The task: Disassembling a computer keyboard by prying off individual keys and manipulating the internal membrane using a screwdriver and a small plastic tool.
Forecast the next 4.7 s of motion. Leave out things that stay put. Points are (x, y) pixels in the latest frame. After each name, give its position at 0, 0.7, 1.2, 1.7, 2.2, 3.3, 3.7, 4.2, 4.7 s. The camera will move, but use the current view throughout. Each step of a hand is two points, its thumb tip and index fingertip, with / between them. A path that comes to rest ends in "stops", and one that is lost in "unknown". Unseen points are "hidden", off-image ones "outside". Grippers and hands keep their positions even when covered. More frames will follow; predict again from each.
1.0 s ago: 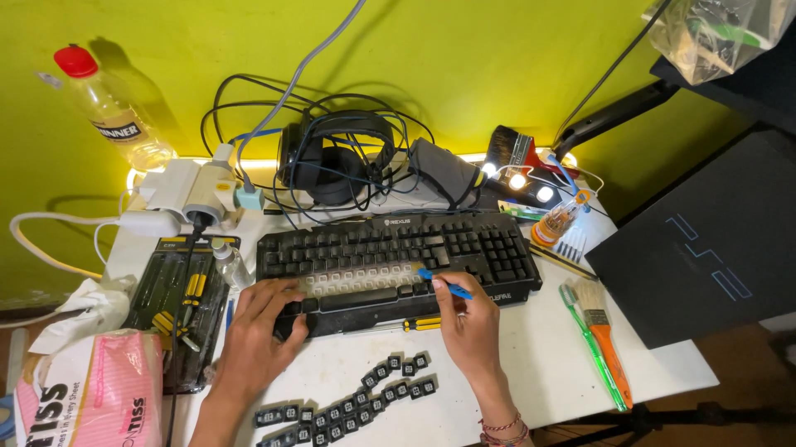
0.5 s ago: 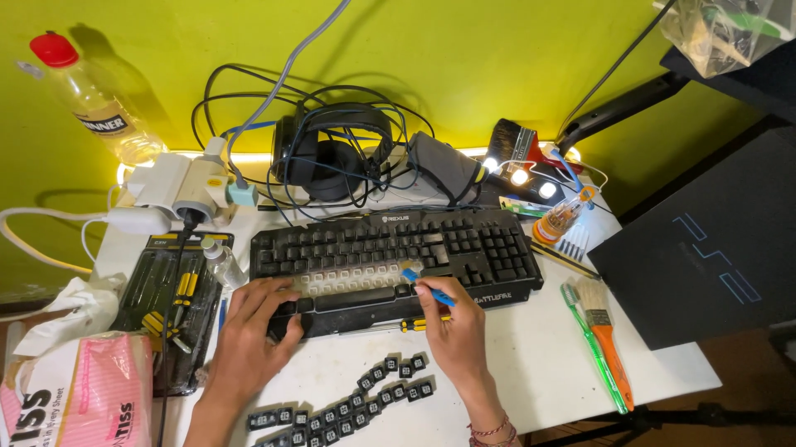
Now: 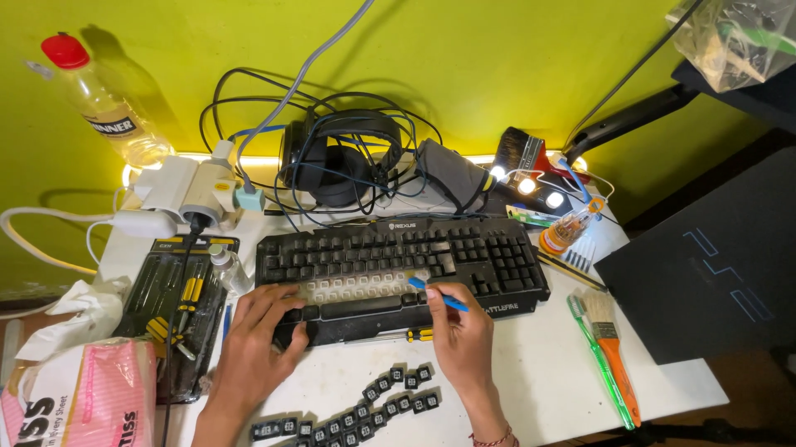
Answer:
small blue-handled brush: (434, 293) (410, 290) (401, 294) (392, 296) (387, 287) (363, 285) (372, 285) (358, 286) (346, 283)
left hand: (304, 324)/(303, 300) (300, 324)/(302, 301) (298, 324)/(301, 299) (299, 323)/(301, 299) (294, 321)/(298, 303) (284, 319)/(291, 306) (278, 317)/(285, 306) (267, 315)/(274, 305) (264, 316)/(272, 304)
right hand: (430, 298)/(425, 293) (408, 295)/(402, 295) (397, 302)/(389, 297) (388, 304)/(382, 293) (386, 294)/(379, 288) (363, 288)/(357, 281) (368, 288)/(367, 290) (354, 288)/(350, 292) (344, 284)/(341, 288)

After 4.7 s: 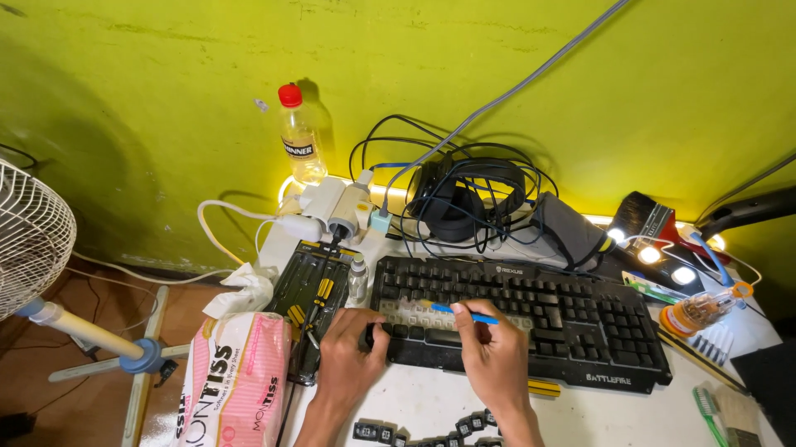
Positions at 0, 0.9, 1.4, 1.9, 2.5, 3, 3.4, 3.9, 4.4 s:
small blue-handled brush: (458, 313) (412, 309) (437, 314) (427, 314) (409, 317) (415, 315) (439, 310) (443, 307) (430, 303)
left hand: (376, 326)/(384, 318) (367, 323)/(365, 306) stops
right hand: (457, 312)/(451, 316) (412, 312)/(404, 306) (433, 312)/(430, 321) (423, 315)/(418, 315) (405, 321)/(398, 316) (414, 317)/(406, 314) (435, 307)/(431, 314) (441, 309)/(436, 312) (434, 308)/(423, 302)

